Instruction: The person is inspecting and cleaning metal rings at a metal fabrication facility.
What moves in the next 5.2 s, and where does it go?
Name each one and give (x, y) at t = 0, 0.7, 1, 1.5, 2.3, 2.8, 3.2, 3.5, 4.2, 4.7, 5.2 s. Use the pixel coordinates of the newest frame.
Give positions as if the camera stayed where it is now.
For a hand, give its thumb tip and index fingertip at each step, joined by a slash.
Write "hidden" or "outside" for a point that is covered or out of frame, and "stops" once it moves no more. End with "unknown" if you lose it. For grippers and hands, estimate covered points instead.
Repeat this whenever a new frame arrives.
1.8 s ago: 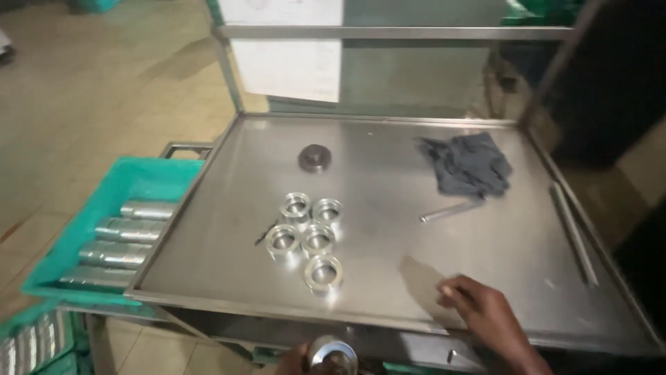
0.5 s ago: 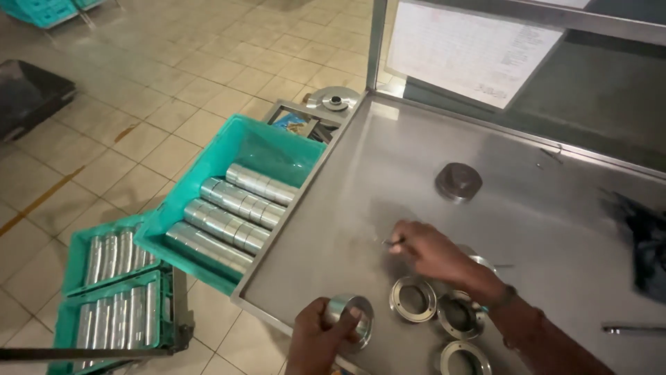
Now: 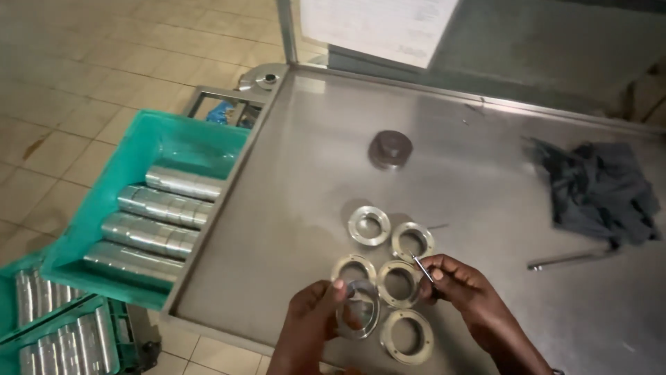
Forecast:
thin metal pin tool: (425, 271) (461, 284) (457, 296) (444, 302) (444, 301) (437, 299) (450, 316) (438, 320) (429, 316) (442, 289) (431, 290)
silver metal ring: (357, 308) (399, 309) (403, 309) (406, 312) (405, 307) (399, 304) (398, 298) (396, 296) (386, 292) (392, 298) (386, 296)
left hand: (343, 284)/(348, 296) (374, 285)/(382, 290) (385, 286)/(392, 294) (397, 292)/(402, 300) (403, 295)/(404, 299) (403, 292)/(400, 294) (384, 284)/(391, 291) (385, 283)/(389, 289) (381, 280)/(381, 280) stops
right hand: (433, 271)/(418, 271) (452, 287)/(444, 290) (442, 301)/(446, 292) (432, 307)/(432, 299) (436, 304)/(433, 303) (435, 296)/(439, 305) (446, 325)/(439, 312) (434, 330)/(428, 318) (425, 319)/(427, 311) (438, 297)/(431, 283) (431, 295)/(432, 279)

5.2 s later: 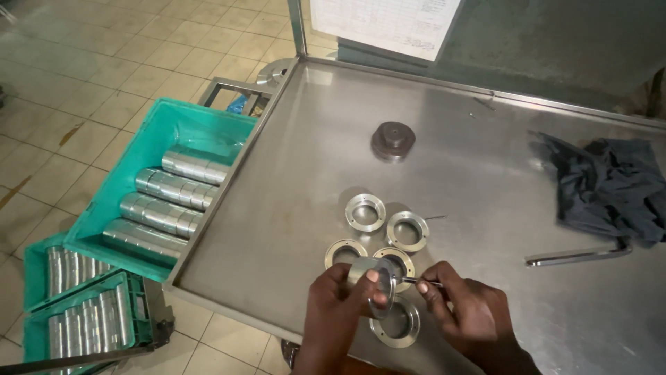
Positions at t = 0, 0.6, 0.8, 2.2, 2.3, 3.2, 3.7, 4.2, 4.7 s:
thin metal pin tool: (419, 281) (411, 276) (407, 275) (411, 283) (409, 283) (394, 279) (398, 273) (395, 301) (390, 304)
silver metal ring: (374, 284) (365, 279) (366, 278) (302, 230) stops
silver metal ring: (346, 256) (346, 256) (346, 256) (346, 256) (354, 274) (350, 302) (346, 295) (345, 288) (335, 288)
left hand: (372, 272)/(375, 275) (374, 278)/(371, 275) (378, 282)/(374, 277) (344, 262)/(333, 255) (347, 266)/(332, 252) (357, 280)/(361, 279) (357, 275)/(360, 269) (349, 272)/(353, 270) (351, 270)/(350, 262)
right hand: (422, 288)/(425, 272) (413, 281)/(415, 272) (413, 273)/(418, 282) (411, 289)/(412, 288) (407, 288)/(408, 279) (393, 284)/(397, 272) (397, 281)/(396, 267) (398, 312)/(388, 298) (388, 304)/(397, 298)

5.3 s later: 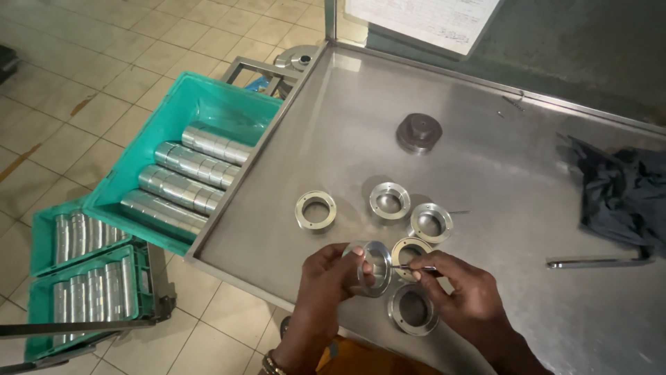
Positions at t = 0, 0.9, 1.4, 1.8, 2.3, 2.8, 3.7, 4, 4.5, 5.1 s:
thin metal pin tool: (416, 268) (411, 270) (433, 273) (442, 276) (450, 257) (436, 250) (441, 260) (425, 277) (414, 279) (436, 260)
silver metal ring: (367, 268) (368, 268) (350, 256) (353, 249) stops
silver metal ring: (389, 201) (389, 201) (389, 201) (401, 205) (400, 231) (408, 264) (402, 259) (396, 256) (393, 255) (401, 254)
left hand: (357, 251)/(361, 250) (366, 252)/(364, 251) (349, 243)/(339, 236) (393, 204)/(376, 195) (393, 221)/(391, 220) (390, 247)/(391, 247) (388, 246)/(383, 238) (379, 241)/(377, 235) (386, 243)/(377, 233) (377, 237)/(379, 231)
right hand: (419, 279)/(412, 262) (414, 273)/(419, 265) (431, 278)/(435, 267) (437, 282)/(440, 270) (448, 266)/(446, 251) (437, 260)/(433, 244) (439, 265)/(438, 250) (420, 290)/(416, 272) (418, 282)/(424, 276) (437, 270)/(432, 252)

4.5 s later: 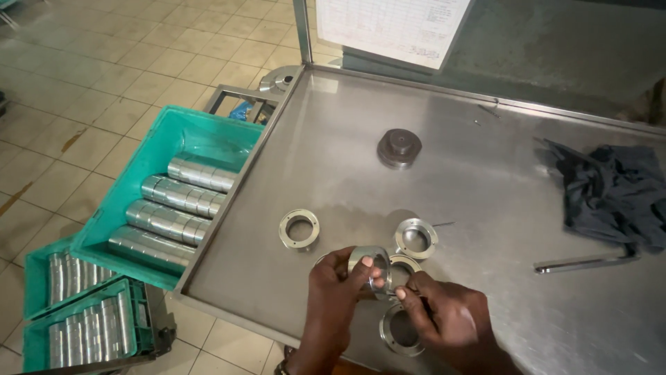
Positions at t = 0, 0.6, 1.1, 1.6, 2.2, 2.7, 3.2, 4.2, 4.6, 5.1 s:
thin metal pin tool: (399, 293) (418, 272) (415, 274) (459, 271) (460, 277) (463, 261) (456, 260) (450, 283) stops
silver metal ring: (369, 271) (376, 268) (379, 266) (361, 214) (358, 204) stops
silver metal ring: (415, 239) (415, 239) (415, 239) (415, 239) (412, 234) (417, 247) (424, 267) (415, 258) stops
left hand: (369, 259)/(363, 250) (360, 254)/(363, 248) (376, 257)/(367, 244) (358, 208)/(349, 200) (405, 232)/(391, 225) (410, 233)/(411, 234) (420, 252)/(422, 256) (404, 242)/(411, 250) (407, 245)/(408, 249) (410, 247)/(408, 245)
right hand: (403, 295)/(408, 289) (420, 282)/(414, 264) (420, 276)/(424, 270) (454, 273)/(456, 262) (461, 283)/(461, 273) (461, 266)/(459, 253) (452, 264)/(449, 254) (451, 294)/(447, 279) (439, 292)/(439, 276) (443, 287)/(445, 280)

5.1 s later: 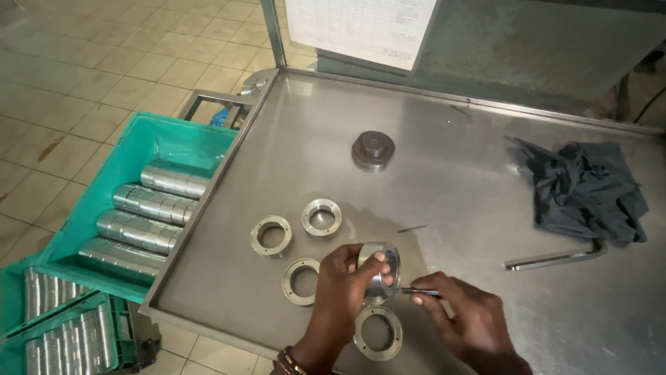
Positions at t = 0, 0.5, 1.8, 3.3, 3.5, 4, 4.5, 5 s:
thin metal pin tool: (419, 291) (429, 272) (453, 260) (413, 276) (408, 274) (403, 275) (411, 276) (396, 296)
silver metal ring: (379, 270) (382, 273) (375, 216) (356, 195) stops
silver metal ring: (372, 286) (372, 286) (372, 286) (366, 291) (365, 289) (361, 288) (360, 283) (354, 280)
left hand: (381, 255)/(381, 252) (377, 253)/(382, 259) (379, 206)/(367, 199) (361, 273)/(367, 275) (366, 276)/(368, 274) (371, 282)/(366, 274) (359, 270)/(360, 267) (353, 268)/(355, 265)
right hand: (417, 295)/(419, 286) (429, 278)/(426, 265) (449, 263)/(454, 254) (410, 282)/(410, 272) (405, 283)/(403, 271) (403, 277)/(408, 269) (411, 282)/(407, 270) (394, 307)/(388, 294)

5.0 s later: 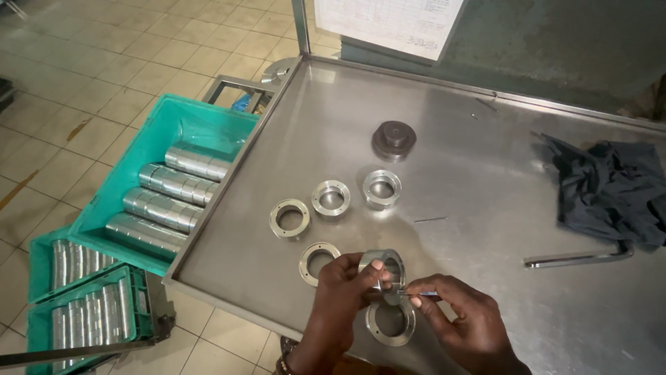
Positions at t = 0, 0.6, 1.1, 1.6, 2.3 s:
thin metal pin tool: (419, 294) (413, 295) (430, 281) (426, 286) (456, 270)
silver metal ring: (382, 275) (378, 272) (381, 275) (380, 277) (380, 246)
left hand: (378, 263)/(378, 260) (381, 262)/(377, 257) (366, 259)/(370, 258) (379, 263)/(376, 257) (384, 233)/(373, 228)
right hand: (417, 304)/(411, 291) (407, 296)/(417, 291) (432, 289)/(430, 275) (421, 290)/(430, 281) (454, 274)/(456, 263)

